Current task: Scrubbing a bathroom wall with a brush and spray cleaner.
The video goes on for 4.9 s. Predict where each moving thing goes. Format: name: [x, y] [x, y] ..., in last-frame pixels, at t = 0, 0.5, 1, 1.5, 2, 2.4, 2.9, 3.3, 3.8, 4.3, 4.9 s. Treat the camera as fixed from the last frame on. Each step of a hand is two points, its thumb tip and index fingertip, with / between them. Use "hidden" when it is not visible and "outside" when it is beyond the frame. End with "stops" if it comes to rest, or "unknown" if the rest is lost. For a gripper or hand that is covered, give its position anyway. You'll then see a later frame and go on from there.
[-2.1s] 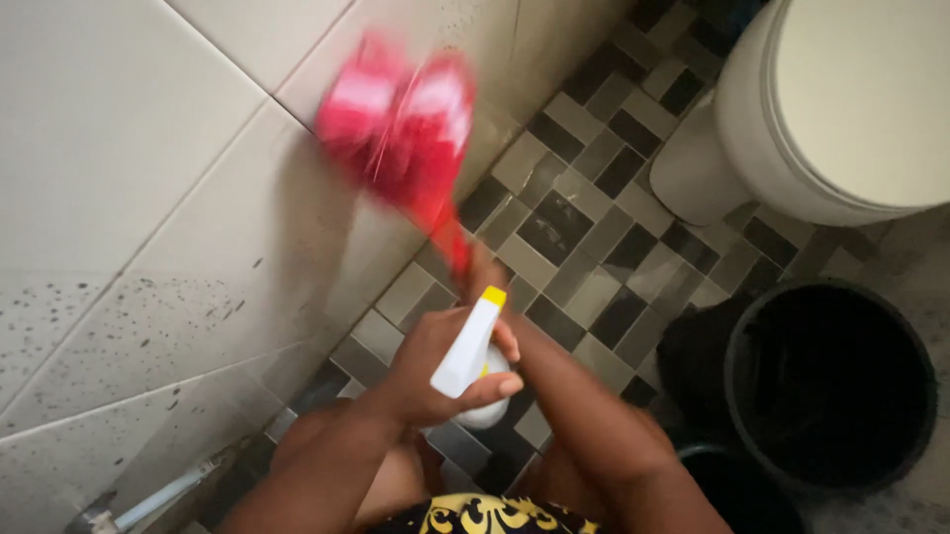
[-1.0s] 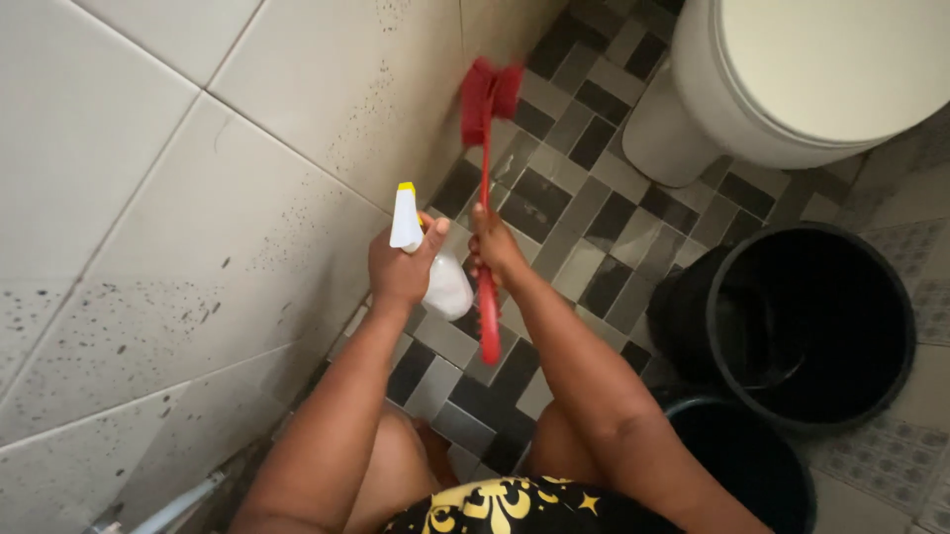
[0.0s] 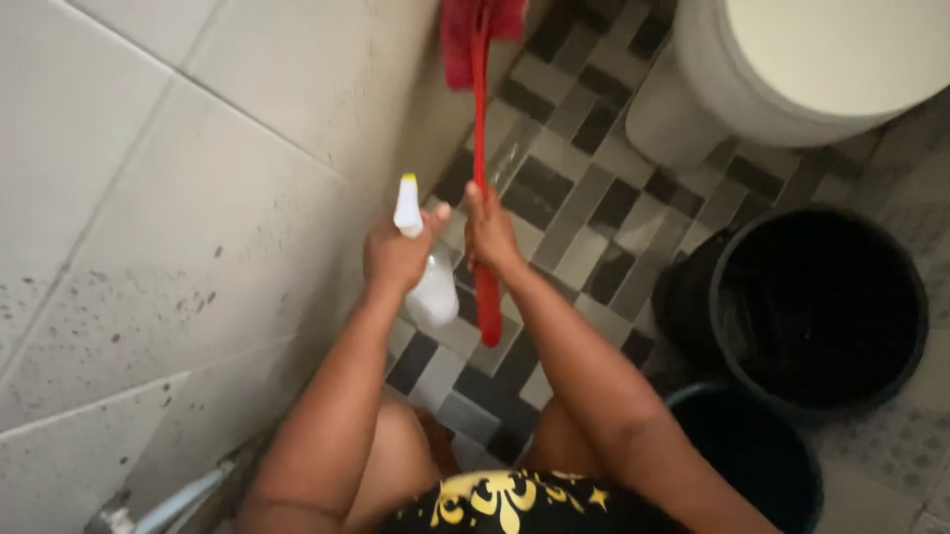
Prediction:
red long-handled scrub brush: [479, 148] [504, 107] [494, 166] [522, 204] [533, 237] [517, 244] [517, 238] [522, 225] [472, 173] [476, 132] [479, 184]
white spray bottle with yellow nozzle: [422, 258] [423, 250] [420, 248] [427, 236] [437, 219] [451, 180] [434, 130] [452, 105] [437, 143] [437, 150] [449, 141]
left hand: [445, 212]/[421, 231] [444, 216]/[428, 226] [441, 215]/[424, 220] [459, 201]/[429, 218] [465, 179]/[443, 200] [475, 139]/[452, 158] [455, 84]/[442, 110] [477, 75]/[443, 87] [454, 114]/[440, 125] [445, 126]/[436, 136] [465, 116]/[449, 134]
right hand: [471, 188]/[467, 205] [493, 138]/[489, 162] [495, 167]/[488, 178] [516, 207]/[502, 236] [528, 244]/[514, 270] [521, 257]/[500, 287] [525, 251]/[512, 268] [523, 232]/[518, 244] [489, 186]/[484, 190] [498, 110]/[490, 128] [494, 198]/[494, 199]

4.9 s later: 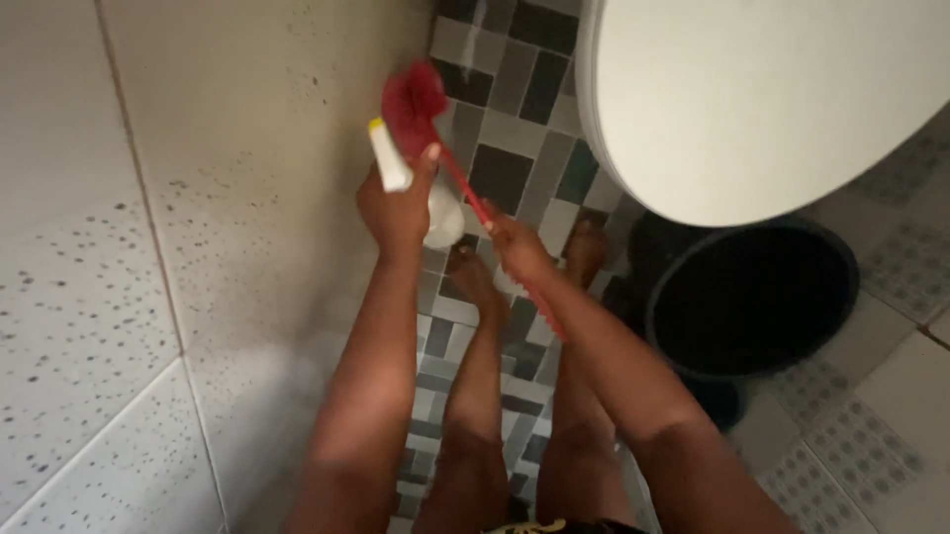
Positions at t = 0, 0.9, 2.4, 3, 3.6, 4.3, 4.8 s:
red long-handled scrub brush: [468, 190] [461, 138] [490, 81] [494, 71] outside outside [549, 196]
white spray bottle with yellow nozzle: [419, 193] [424, 200] [420, 175] [436, 176] [424, 151] [427, 183] [352, 56]
left hand: [436, 153]/[417, 174] [430, 156]/[419, 167] [428, 139]/[416, 144] [433, 133]/[421, 140] [442, 123]/[428, 136] [447, 143]/[430, 148] outside
right hand: [488, 219]/[488, 202] [488, 193]/[483, 181] [493, 69]/[482, 102] [485, 80]/[489, 61] [461, 68]/[478, 7] [450, 23]/outside [568, 317]/[559, 249]

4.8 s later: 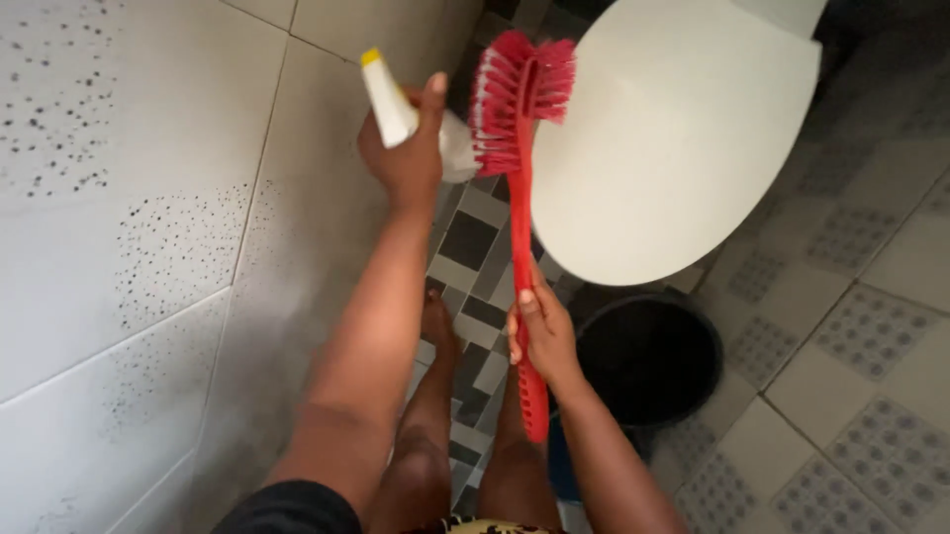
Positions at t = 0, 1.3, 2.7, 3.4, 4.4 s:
red long-handled scrub brush: [521, 223] [411, 146] [500, 265] [484, 275] [479, 299]
white spray bottle with yellow nozzle: [425, 133] [357, 268] [411, 205] [355, 242] [370, 253]
left hand: [438, 85]/[421, 104] [351, 242]/[346, 241] [441, 178]/[409, 162] [360, 196]/[342, 213] [378, 209]/[361, 224]
right hand: [527, 293]/[524, 257] [423, 238]/[433, 177] [498, 308]/[509, 269] [476, 328]/[489, 286] [468, 343]/[486, 301]

